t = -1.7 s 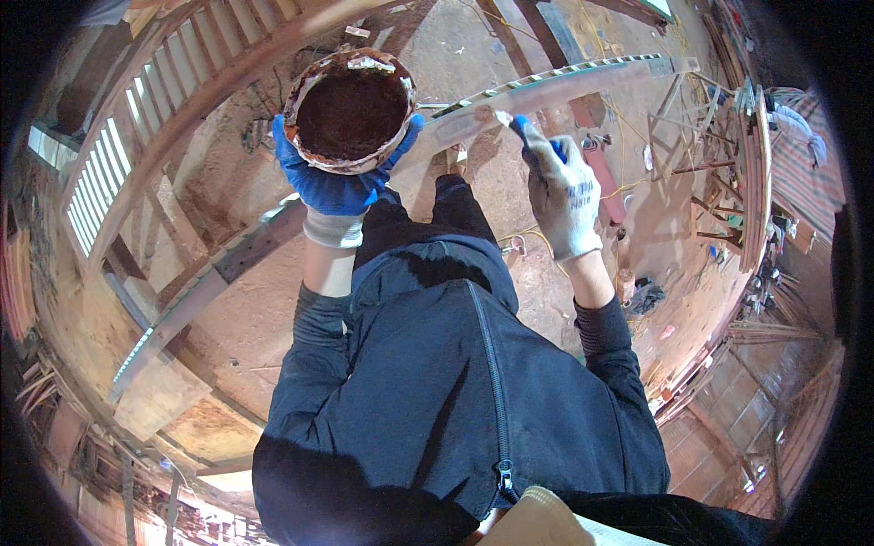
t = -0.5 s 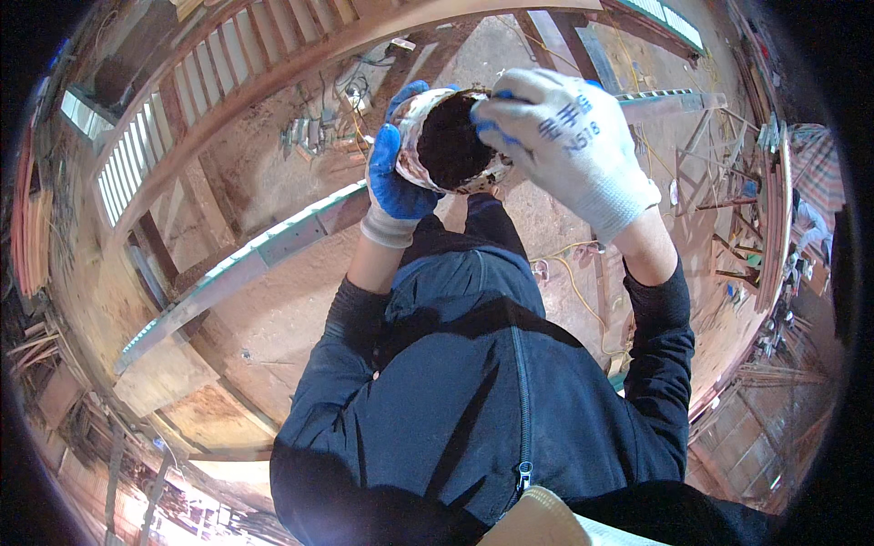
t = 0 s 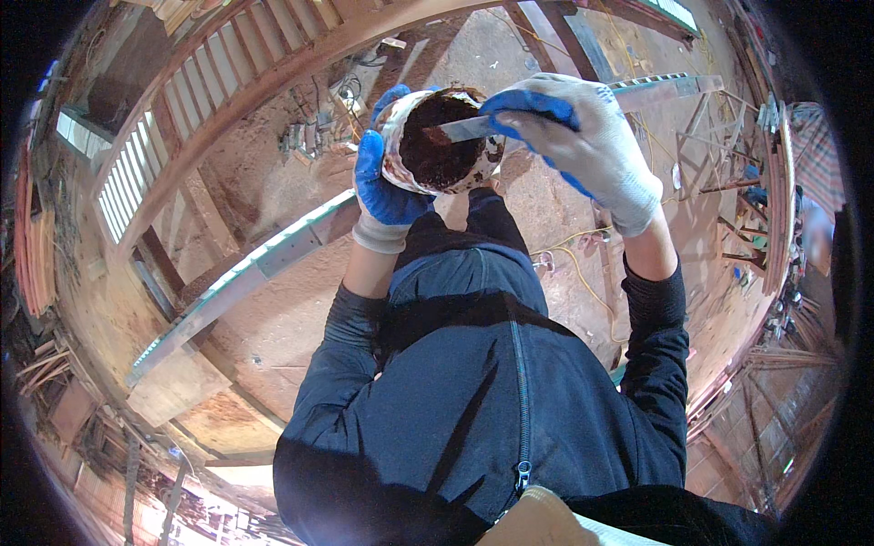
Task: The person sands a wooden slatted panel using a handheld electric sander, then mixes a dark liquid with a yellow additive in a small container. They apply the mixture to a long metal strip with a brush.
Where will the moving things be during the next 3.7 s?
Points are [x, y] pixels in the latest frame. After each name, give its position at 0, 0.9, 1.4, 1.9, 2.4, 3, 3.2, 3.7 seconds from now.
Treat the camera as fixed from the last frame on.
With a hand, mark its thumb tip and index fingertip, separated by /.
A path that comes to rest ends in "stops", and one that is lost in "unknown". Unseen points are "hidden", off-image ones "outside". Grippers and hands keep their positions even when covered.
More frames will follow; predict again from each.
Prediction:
round tub of dark brown paste: [441, 141] [404, 127] stops
small metal putty knife: [462, 130] [538, 145] [522, 152] [534, 136] [535, 147] [546, 134] [527, 148] [542, 136]
left hand: [356, 133]/[405, 90] [318, 135]/[390, 91] unknown
right hand: [503, 124]/[498, 112] [566, 171]/[557, 142] [551, 180]/[535, 156] [558, 177]/[545, 145] [559, 188]/[545, 161] [567, 176]/[555, 139] [553, 187]/[542, 150] [560, 181]/[550, 147]

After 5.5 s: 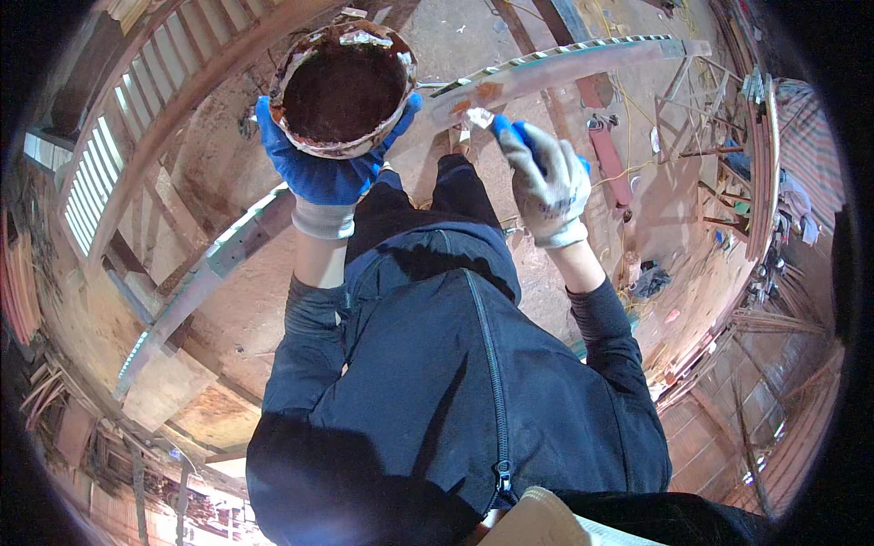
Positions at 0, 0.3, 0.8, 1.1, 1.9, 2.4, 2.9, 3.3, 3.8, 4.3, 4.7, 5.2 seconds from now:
round tub of dark brown paste: [343, 90] [345, 79] [352, 78] [351, 77] [350, 77] [348, 80] [344, 78] [341, 77] [342, 76] [305, 304] [338, 355] [213, 356]
small metal putty knife: [485, 120] [483, 105] [462, 120] [461, 106] [476, 102] [471, 104] [463, 95] [478, 96] [568, 112] [492, 94] [358, 206] [186, 322]
right hand: [512, 159]/[495, 130] [513, 150]/[498, 109] [496, 166]/[476, 128] [495, 155]/[471, 115] [509, 142]/[491, 112] [505, 150]/[483, 114] [500, 136]/[479, 97] [508, 143]/[493, 99] [580, 139]/[569, 112] [507, 113]/[483, 110] [385, 204]/[369, 204] [200, 321]/[185, 316]

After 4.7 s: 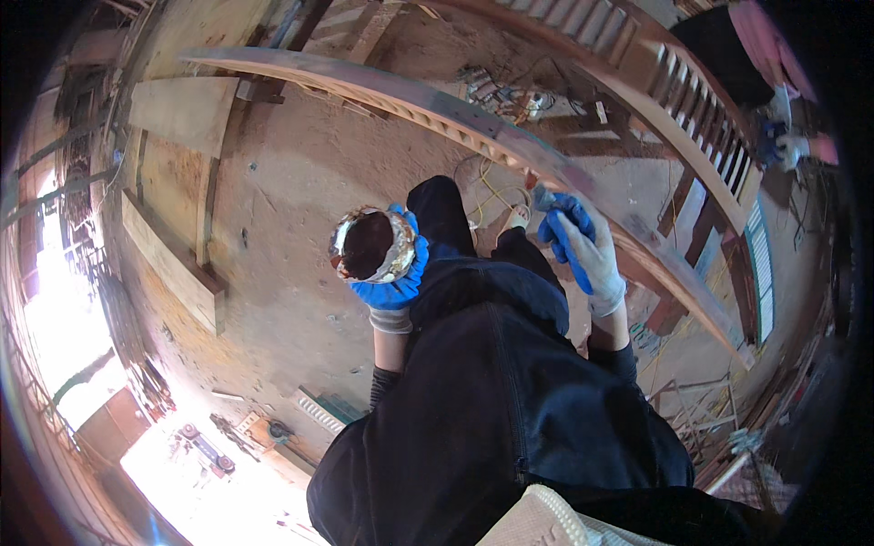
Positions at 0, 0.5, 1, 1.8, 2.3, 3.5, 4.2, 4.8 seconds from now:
round tub of dark brown paste: [371, 246] [296, 127] [246, 78] [273, 70] [270, 55] [282, 15] stops
small metal putty knife: [542, 197] [348, 84] [309, 74] [257, 65] [333, 64] [343, 78] [349, 72] [331, 83]
left hand: [339, 245]/[384, 205] [254, 135]/[282, 103] [215, 72]/[256, 49] [243, 61]/[276, 43] [231, 49]/[271, 34] [247, 19]/[293, 0] unknown
right hand: [558, 215]/[545, 204] [366, 97]/[364, 80] [242, 77]/[240, 68] [263, 63]/[272, 59] [330, 74]/[336, 66] [345, 114]/[341, 79] [347, 107]/[345, 73] [333, 118]/[331, 81]

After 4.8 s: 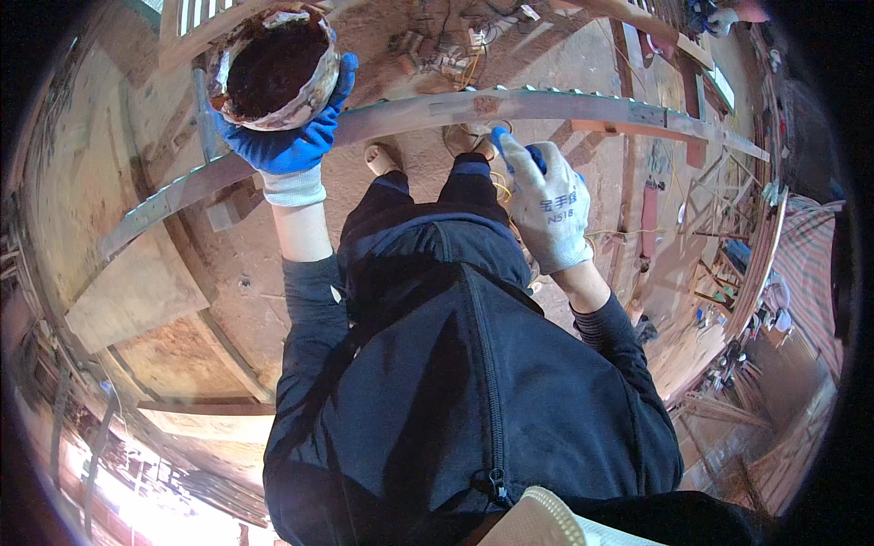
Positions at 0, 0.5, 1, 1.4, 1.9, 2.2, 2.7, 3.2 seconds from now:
small metal putty knife: [485, 131] [491, 114] [492, 131] [448, 107] [450, 121] [449, 119] [443, 114] [457, 118]
right hand: [523, 174]/[502, 131] [523, 163]/[505, 120] [526, 179]/[506, 133] [486, 157]/[463, 115] [489, 163]/[462, 124] [490, 163]/[464, 121] [481, 163]/[455, 121] [495, 165]/[465, 122]

